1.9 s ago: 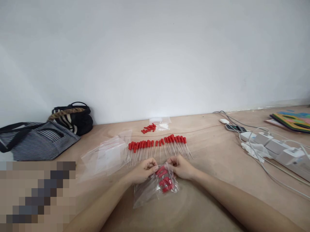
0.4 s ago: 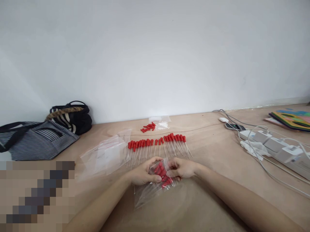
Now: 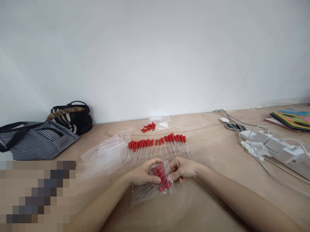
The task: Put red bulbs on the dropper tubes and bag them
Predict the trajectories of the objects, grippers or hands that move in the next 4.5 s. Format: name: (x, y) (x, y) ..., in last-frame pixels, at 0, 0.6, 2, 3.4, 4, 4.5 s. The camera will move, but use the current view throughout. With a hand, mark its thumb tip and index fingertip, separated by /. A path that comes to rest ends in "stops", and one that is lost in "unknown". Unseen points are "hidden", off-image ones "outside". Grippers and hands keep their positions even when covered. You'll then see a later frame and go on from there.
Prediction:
clear zip bag of red-bulb droppers: (155, 182) (155, 183) (169, 148) (158, 154) (158, 152) (158, 151)
row of red-bulb droppers: (142, 150) (142, 150) (138, 147) (136, 149) stops
left hand: (162, 183)/(164, 165) (162, 186)/(165, 164) (153, 150)/(153, 153) (151, 168)/(154, 169) (150, 165)/(155, 164) (150, 161)/(153, 161)
right hand: (167, 183)/(169, 180) (168, 184)/(169, 180) (178, 144)/(179, 147) (169, 158)/(169, 159) stops

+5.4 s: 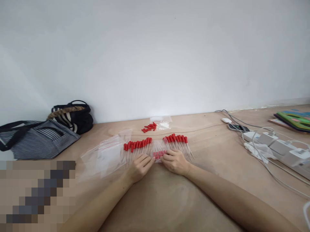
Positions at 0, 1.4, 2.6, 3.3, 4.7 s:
clear zip bag of red-bulb droppers: (159, 151) (157, 151) (160, 154) (203, 137) (202, 141)
left hand: (152, 162)/(156, 161) (149, 161)/(154, 159) (149, 161)/(155, 159) (141, 151)/(143, 152) (106, 143)/(102, 150)
right hand: (161, 159)/(164, 162) (159, 158)/(159, 159) (165, 155)/(160, 151) (198, 132)/(200, 135) (183, 139)/(183, 141)

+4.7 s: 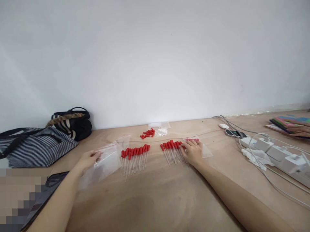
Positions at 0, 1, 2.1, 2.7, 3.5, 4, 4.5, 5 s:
clear plastic zip bag: (104, 162) (152, 184) (152, 183) (154, 180) stops
small bunch of red-bulb droppers: hidden hidden (179, 151) (178, 150) (174, 149) (179, 150) (175, 159) (168, 169)
left hand: (105, 150)/(100, 157) (168, 209)/(159, 166) (166, 201)/(161, 163) (163, 192)/(160, 165) stops
right hand: (182, 145)/(182, 148) (169, 177)/(170, 177) (164, 191)/(155, 174) (173, 144)/(175, 141) (170, 144)/(171, 143) (177, 140)/(177, 138) (178, 148)/(178, 150) (171, 162)/(172, 161)

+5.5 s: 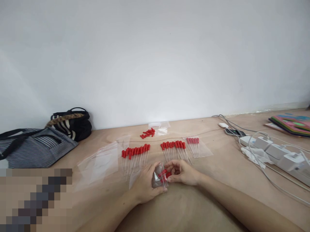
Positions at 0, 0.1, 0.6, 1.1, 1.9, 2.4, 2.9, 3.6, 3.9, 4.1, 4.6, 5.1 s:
small bunch of red-bulb droppers: hidden hidden (185, 150) (186, 150) (189, 145) (188, 147) (181, 150) (175, 167) (175, 170) (175, 175) (174, 177) (167, 179)
left hand: (164, 191)/(161, 163) (164, 191)/(161, 163) (166, 193)/(163, 163) (166, 199)/(161, 162) (165, 199)/(162, 166) (165, 198)/(161, 166) (164, 198)/(161, 166) (164, 192)/(162, 165) stops
right hand: (168, 180)/(165, 168) (170, 178)/(167, 165) (164, 174)/(164, 171) (182, 149)/(187, 151) (188, 145)/(191, 147) (187, 150)/(190, 150) (179, 150)/(181, 151) (170, 171)/(173, 170) (176, 155)/(173, 166) (175, 160)/(174, 166) (173, 173)/(173, 171) (169, 181)/(169, 175)

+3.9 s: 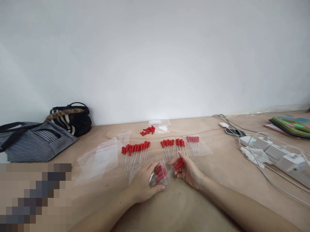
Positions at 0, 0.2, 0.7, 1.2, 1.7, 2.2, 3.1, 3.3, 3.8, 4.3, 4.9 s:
clear plastic zip bag: (154, 176) (153, 176) (154, 175) (155, 175) (153, 175) (152, 177) (159, 177) (162, 170) (162, 156) (163, 157) (161, 155)
small bunch of red-bulb droppers: (175, 168) (174, 172) (174, 175) (166, 176) (160, 178) hidden hidden hidden hidden hidden hidden
left hand: (163, 188)/(162, 163) (163, 188)/(162, 164) (162, 188)/(162, 164) (164, 188)/(163, 165) (164, 187)/(164, 166) (164, 195)/(163, 164) (170, 199)/(179, 198) (163, 180)/(171, 181) (150, 162)/(152, 167) (156, 170)/(155, 169) (156, 167)/(157, 170)
right hand: (176, 152)/(172, 164) (174, 158)/(173, 164) (172, 171)/(172, 169) (169, 178)/(168, 172) (164, 182)/(164, 177) (164, 176)/(166, 168) (173, 189)/(166, 180) (171, 172)/(168, 174) (174, 157)/(166, 156) (163, 170)/(164, 163) (158, 169)/(163, 164)

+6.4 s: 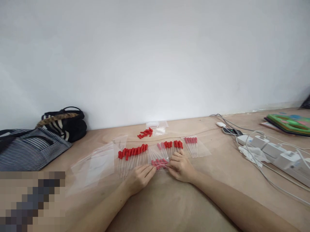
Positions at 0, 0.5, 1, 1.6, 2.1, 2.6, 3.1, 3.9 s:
left hand: (152, 173)/(156, 170) (149, 170)/(155, 167) (150, 169)/(155, 168) (158, 166)/(162, 165) (154, 167)/(158, 166) (155, 166)/(160, 165) (154, 165)/(160, 165) (157, 164)/(161, 163)
right hand: (167, 167)/(168, 169) (169, 165)/(168, 164) (171, 164)/(171, 167) (167, 164)/(167, 165) (166, 163)/(167, 166) (164, 163)/(163, 164) (170, 160)/(168, 160) (166, 161)/(163, 162)

